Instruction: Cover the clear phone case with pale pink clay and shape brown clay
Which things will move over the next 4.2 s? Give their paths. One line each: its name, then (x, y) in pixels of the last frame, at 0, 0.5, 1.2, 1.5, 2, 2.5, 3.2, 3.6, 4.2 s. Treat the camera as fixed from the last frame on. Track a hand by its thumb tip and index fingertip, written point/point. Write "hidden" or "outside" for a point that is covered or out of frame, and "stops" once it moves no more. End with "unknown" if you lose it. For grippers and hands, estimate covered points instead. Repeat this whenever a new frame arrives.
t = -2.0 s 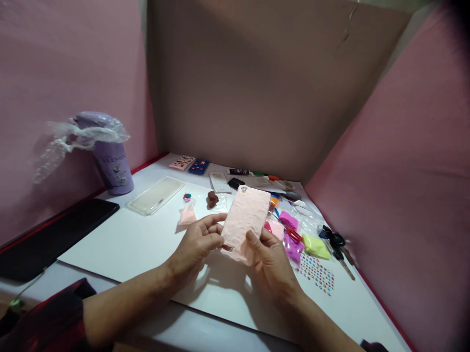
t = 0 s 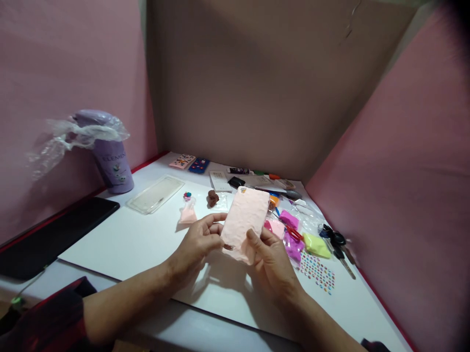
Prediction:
phone case covered in pale pink clay: (245, 224) (233, 224) (227, 220) (227, 219) (226, 218) (227, 218) (225, 217) (227, 218) (230, 220)
left hand: (232, 242)/(236, 217) (231, 222)/(241, 225) (228, 219)/(234, 227) (226, 220)/(234, 227) (226, 218)/(230, 229) (227, 219)/(226, 233) (223, 215)/(230, 218) (226, 218)/(232, 220) (227, 218)/(236, 221)
right hand: (249, 228)/(242, 222) (249, 227)/(243, 222) (231, 254)/(223, 245) (229, 258)/(223, 250) (229, 260)/(221, 251) (228, 261)/(221, 252) (232, 260)/(224, 250) (234, 252)/(227, 242) (238, 248)/(232, 238)

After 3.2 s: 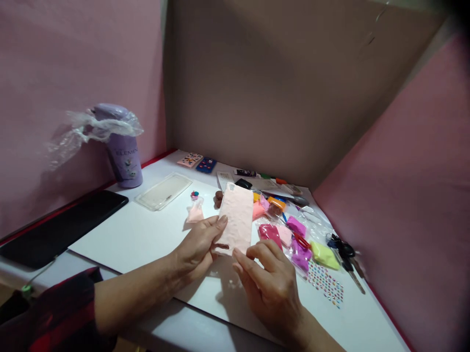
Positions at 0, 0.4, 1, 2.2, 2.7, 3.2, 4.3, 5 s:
phone case covered in pale pink clay: (236, 219) (237, 221) (241, 223) (246, 226) (245, 227) (246, 227) (245, 227) (253, 242)
left hand: (234, 217)/(241, 221) (237, 220)/(243, 222) (238, 220)/(247, 224) (238, 224)/(241, 237) (239, 223)/(244, 233) (239, 222)/(243, 232) unknown
right hand: (241, 264)/(233, 253) (244, 256)/(237, 245) (248, 252)/(242, 242) (248, 254)/(245, 242) (260, 250)/(255, 233) (268, 247)/(259, 238) (266, 253)/(260, 236) (277, 228)/(274, 244)

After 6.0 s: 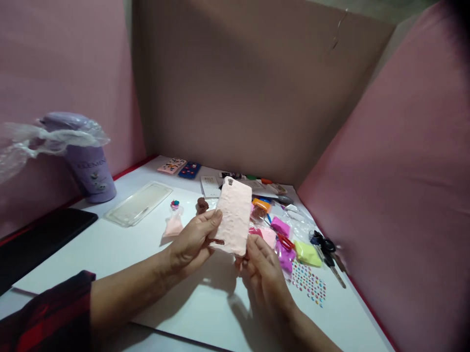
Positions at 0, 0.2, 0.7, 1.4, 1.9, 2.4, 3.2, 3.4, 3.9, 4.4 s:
left hand: (228, 212)/(239, 213) (227, 215)/(236, 217) (224, 217)/(229, 219) (224, 219)/(231, 220) (222, 218)/(229, 219) (224, 221)/(231, 222) (219, 215)/(228, 208) (220, 215)/(229, 210) (224, 220)/(231, 228) (226, 221)/(225, 233)
right hand: (249, 239)/(243, 248) (237, 249)/(239, 254) (242, 243)/(239, 257) (234, 251)/(236, 263) (236, 248)/(236, 260) (234, 249)/(236, 261) (243, 241)/(240, 254) (242, 242)/(241, 255) (235, 245)/(234, 254) (244, 237)/(244, 258)

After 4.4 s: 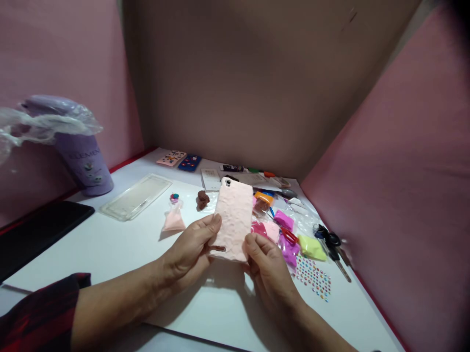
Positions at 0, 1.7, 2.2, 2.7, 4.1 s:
phone case covered in pale pink clay: (233, 219) (235, 239) (232, 246) (229, 253) (230, 254)
small bag of pale pink clay: (173, 220) (173, 220) (173, 220) (173, 220) (232, 253)
right hand: (247, 233)/(247, 254) (245, 235)/(239, 241) (285, 216)/(277, 217) (278, 220)/(273, 220) (247, 263)/(242, 249)

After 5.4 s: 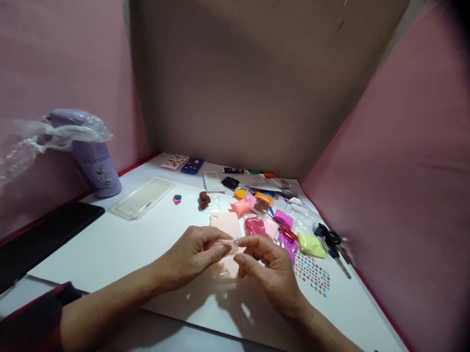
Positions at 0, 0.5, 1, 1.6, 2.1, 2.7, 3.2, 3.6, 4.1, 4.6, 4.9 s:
small bag of pale pink clay: (224, 254) (223, 253) (219, 254) (222, 256) (224, 260) (224, 261) (225, 261) (220, 263) stops
left hand: (231, 245)/(236, 251) (232, 242)/(226, 261) (234, 236)/(226, 263) (230, 243)/(215, 263) (233, 243)/(215, 264) (231, 245)/(215, 265) (230, 243)/(216, 265) (230, 241)/(217, 264) (231, 245)/(214, 263) (230, 241)/(214, 261) (233, 243)/(219, 265)
right hand: (235, 256)/(235, 247) (236, 254)/(234, 248) (239, 247)/(235, 260) (234, 254)/(233, 258) (240, 250)/(241, 262) (233, 253)/(236, 263) (231, 260)/(232, 260) (228, 262)/(228, 262) (226, 267)/(233, 268) (231, 261)/(234, 259) (228, 268)/(236, 268)

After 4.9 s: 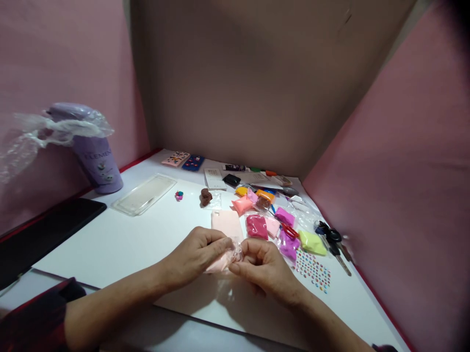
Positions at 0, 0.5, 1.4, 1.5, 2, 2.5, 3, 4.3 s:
left hand: (235, 240)/(222, 261) (231, 239)/(213, 258) (230, 234)/(216, 255) (230, 233)/(216, 255) (228, 234)/(221, 256) (230, 238)/(217, 257) (231, 237)/(225, 259) (202, 213)/(200, 211)
right hand: (230, 264)/(238, 264) (235, 257)/(238, 255) (245, 244)/(236, 245) (247, 242)/(237, 242) (243, 245)/(234, 239) (241, 254)/(231, 244) (234, 259)/(226, 253) (250, 239)/(248, 241)

